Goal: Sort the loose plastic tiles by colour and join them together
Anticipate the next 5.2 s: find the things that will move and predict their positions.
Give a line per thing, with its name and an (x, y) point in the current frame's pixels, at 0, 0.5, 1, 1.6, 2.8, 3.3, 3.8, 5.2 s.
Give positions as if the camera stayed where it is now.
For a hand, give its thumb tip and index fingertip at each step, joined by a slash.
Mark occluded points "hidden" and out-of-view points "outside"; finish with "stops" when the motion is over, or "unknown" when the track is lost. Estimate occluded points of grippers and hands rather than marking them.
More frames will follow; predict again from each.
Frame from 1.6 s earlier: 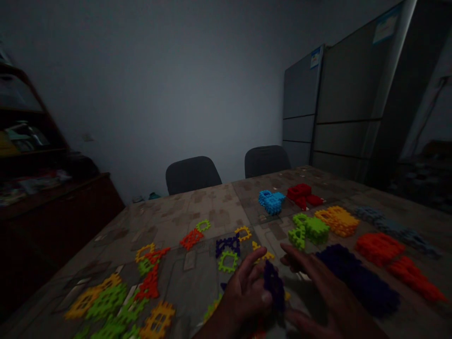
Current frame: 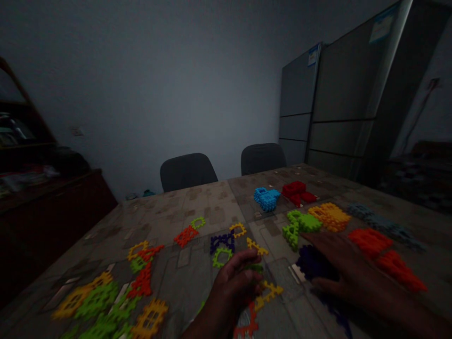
purple square frame tile: (222, 243) (222, 243) (222, 243) (222, 243) (225, 243) (221, 249) (212, 254) (211, 246)
yellow square window tile: (205, 328) (205, 328) (205, 328) (205, 328) (205, 328) (205, 328) outside (188, 328)
orange square frame tile: (245, 320) (245, 320) (245, 320) (245, 320) (245, 320) (226, 335) outside outside
left hand: (256, 269)/(255, 255) (257, 271)/(256, 258) (257, 271)/(255, 259) (257, 272)/(256, 262) (217, 262)/(224, 241) (209, 265)/(218, 251) (201, 246)/(211, 233) (210, 256)/(217, 225)
right hand: (314, 274)/(301, 238) (311, 270)/(295, 243) (345, 230)/(333, 219) (325, 272)/(304, 241) outside/(243, 320) unknown

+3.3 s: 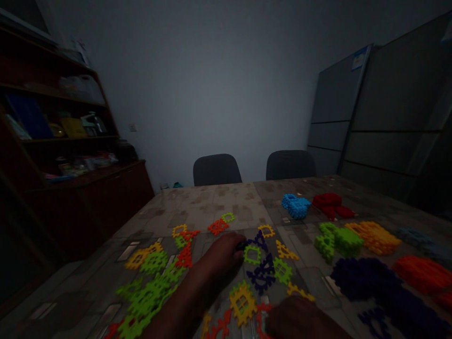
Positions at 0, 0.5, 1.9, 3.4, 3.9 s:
purple square frame tile: (251, 245) (245, 246) (243, 240) hidden hidden
bunch of purple triangle tiles: (262, 274) (262, 274) (262, 274) (285, 328) (269, 311)
yellow square window tile: (242, 302) (233, 311) (221, 306) hidden hidden
orange square frame tile: (259, 318) (240, 325) (252, 336) stops
left hand: (240, 256)/(249, 245) (238, 237)/(246, 228) (243, 247)/(250, 222) (262, 319)/(262, 279) outside/(262, 336)

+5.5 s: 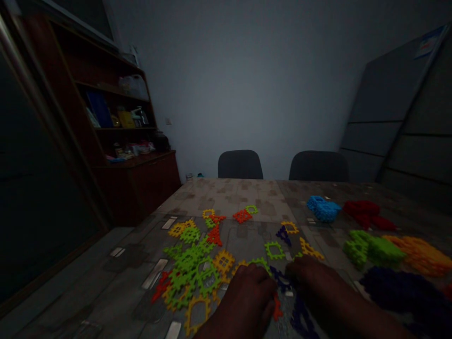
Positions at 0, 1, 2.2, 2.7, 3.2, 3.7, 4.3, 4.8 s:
bunch of purple triangle tiles: hidden (304, 318) (304, 318) (303, 316) (302, 319) (297, 319) (302, 322) outside
purple triangle tile: (283, 234) (283, 234) hidden (301, 306) hidden hidden hidden hidden

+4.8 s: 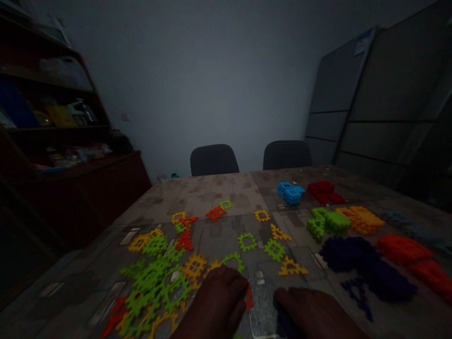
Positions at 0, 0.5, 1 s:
bunch of purple triangle tiles: (285, 320) (324, 304) (358, 289)
left hand: (238, 303)/(247, 302) (243, 306)/(252, 306) (248, 304)/(253, 305)

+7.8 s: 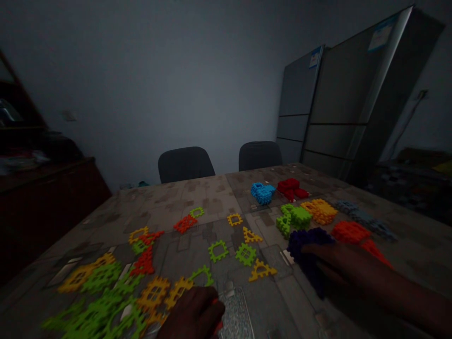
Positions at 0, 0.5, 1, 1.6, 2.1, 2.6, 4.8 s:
right hand: (317, 261)/(304, 261) (323, 220)/(319, 229) (308, 224)/(308, 235) (311, 225)/(309, 235) (303, 228)/(308, 242) (306, 231)/(307, 242) (347, 205)/(335, 210)

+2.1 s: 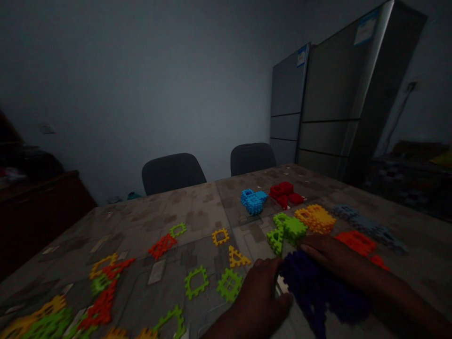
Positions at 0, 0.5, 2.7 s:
right hand: (298, 247)/(305, 262) (302, 249)/(304, 262) (348, 217)/(333, 222)

